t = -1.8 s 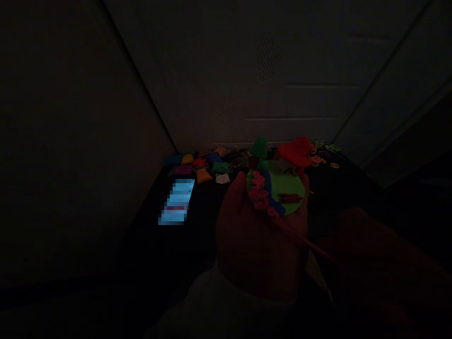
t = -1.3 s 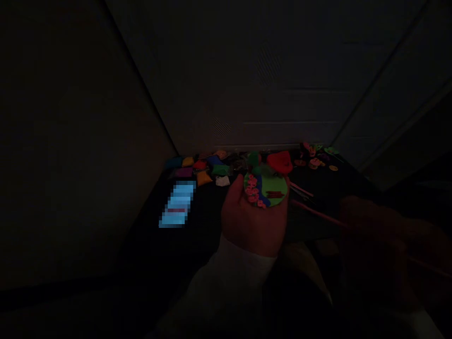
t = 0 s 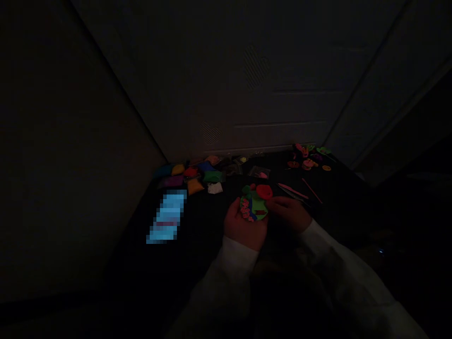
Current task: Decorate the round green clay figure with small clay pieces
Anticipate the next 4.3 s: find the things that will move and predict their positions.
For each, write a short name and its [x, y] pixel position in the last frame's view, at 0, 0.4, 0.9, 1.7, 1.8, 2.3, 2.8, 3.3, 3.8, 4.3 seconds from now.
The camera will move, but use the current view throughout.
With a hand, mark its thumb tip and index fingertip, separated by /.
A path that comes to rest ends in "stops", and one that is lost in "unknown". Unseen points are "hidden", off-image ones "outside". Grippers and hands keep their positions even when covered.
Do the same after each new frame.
round green clay figure with red-roofed house: [255, 204] [255, 201] [252, 193] stops
left hand: [243, 197]/[254, 186] [235, 202]/[250, 196] [233, 205]/[231, 200] [231, 193]/[231, 186] [228, 189]/[226, 183] [210, 170]/[205, 164] [239, 187]/[239, 179] [256, 191]/[263, 180] [225, 179]/[222, 177] [226, 184]/[224, 187]
right hand: [266, 205]/[263, 205] [264, 200]/[265, 203] [261, 190]/[260, 194] [265, 191]/[264, 193] [266, 191]/[265, 193] [266, 190]/[265, 189] [264, 192]/[261, 191] [263, 186]/[259, 191] [289, 173]/[285, 174] [286, 166]/[285, 166]

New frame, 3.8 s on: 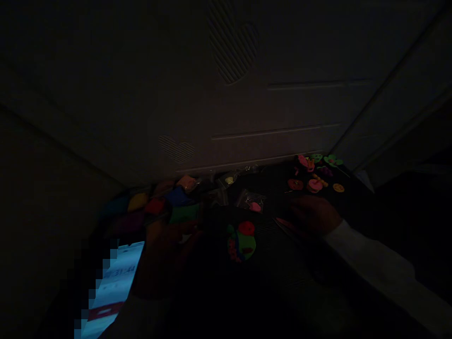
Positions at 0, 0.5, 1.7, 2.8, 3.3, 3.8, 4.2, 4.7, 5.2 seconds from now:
small plastic bag of green clay: [185, 214] [185, 214] [185, 214] [185, 214] [189, 215] [199, 239] [234, 293] [230, 294] [223, 293]
left hand: [198, 237]/[194, 226] [201, 240]/[200, 239] [233, 272]/[228, 275] [175, 231]/[183, 225] [185, 227]/[181, 209] [185, 257]/[179, 232] [216, 321]/[221, 298] [219, 318]/[222, 292] [216, 313]/[217, 290]
right hand: [293, 209]/[288, 205] [288, 192]/[287, 190] [240, 273]/[232, 270] [301, 182]/[298, 180] [310, 189]/[307, 183] [303, 240]/[291, 226] [254, 304]/[247, 298] [245, 304]/[242, 299] [236, 305]/[238, 298]

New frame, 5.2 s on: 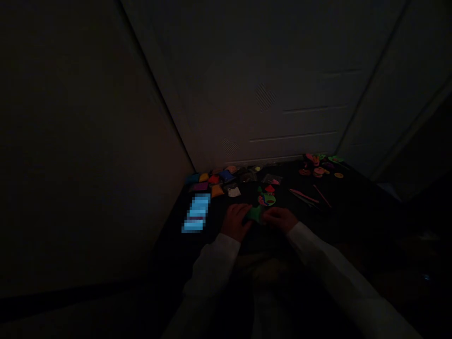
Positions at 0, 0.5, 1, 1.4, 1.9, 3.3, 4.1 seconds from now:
small plastic bag of green clay: [255, 215] [248, 206] [246, 207] [247, 207] [248, 206] [250, 214] [246, 216]
left hand: [251, 220]/[253, 205] [245, 216]/[245, 214] [246, 219]/[246, 216] [249, 221]/[247, 218] [247, 219]/[246, 217] [251, 225]/[251, 207] [248, 223]/[248, 210]
right hand: [263, 215]/[263, 219] [250, 219]/[251, 219] [252, 219]/[250, 219] [252, 220]/[249, 220] [251, 220]/[248, 220] [257, 217]/[258, 219] [254, 217]/[253, 216]

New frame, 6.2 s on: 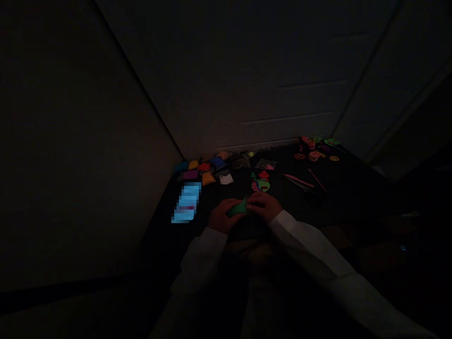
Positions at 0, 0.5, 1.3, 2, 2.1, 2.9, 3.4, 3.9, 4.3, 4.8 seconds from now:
small plastic bag of green clay: [239, 207] [239, 209] [239, 209] [236, 206] [236, 206] [235, 205] [235, 205] [231, 201] [230, 186] [234, 185]
left hand: [244, 215]/[241, 203] [244, 215]/[242, 203] [244, 216]/[242, 204] [240, 213]/[237, 201] [240, 213]/[236, 201] [239, 212]/[236, 200] [239, 212]/[235, 200] [235, 207]/[230, 196] [232, 187]/[229, 183] [233, 191]/[235, 180]
right hand: [247, 207]/[245, 203] [247, 209]/[247, 207] [249, 209]/[249, 208] [256, 204]/[261, 205] [256, 204]/[262, 204] [276, 193]/[272, 186] [280, 191]/[285, 193] [276, 196]/[276, 193] [260, 206]/[260, 203] [262, 206]/[261, 205]

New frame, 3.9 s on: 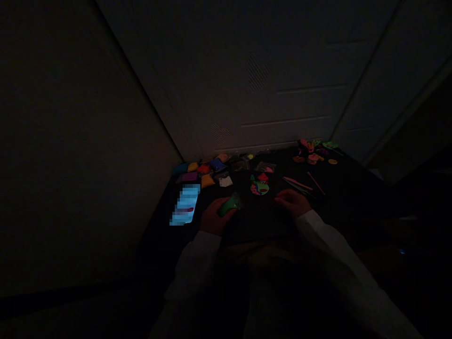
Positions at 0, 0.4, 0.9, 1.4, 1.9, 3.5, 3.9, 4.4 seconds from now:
small plastic bag of green clay: [230, 204] [230, 189] [233, 188] [236, 201] [242, 206] [242, 214] [239, 207] [242, 199]
left hand: [234, 211]/[229, 200] [232, 190]/[229, 186] [232, 194]/[234, 183] [238, 208]/[235, 192] [245, 212]/[245, 200] [246, 218]/[246, 206] [242, 212]/[241, 200] [241, 198]/[239, 193]
right hand: [275, 199]/[275, 197] [260, 209]/[259, 206] [261, 210]/[261, 208] [263, 205]/[259, 202] [253, 210]/[248, 203] [253, 220]/[248, 210] [249, 212]/[243, 205] [250, 200]/[249, 198]

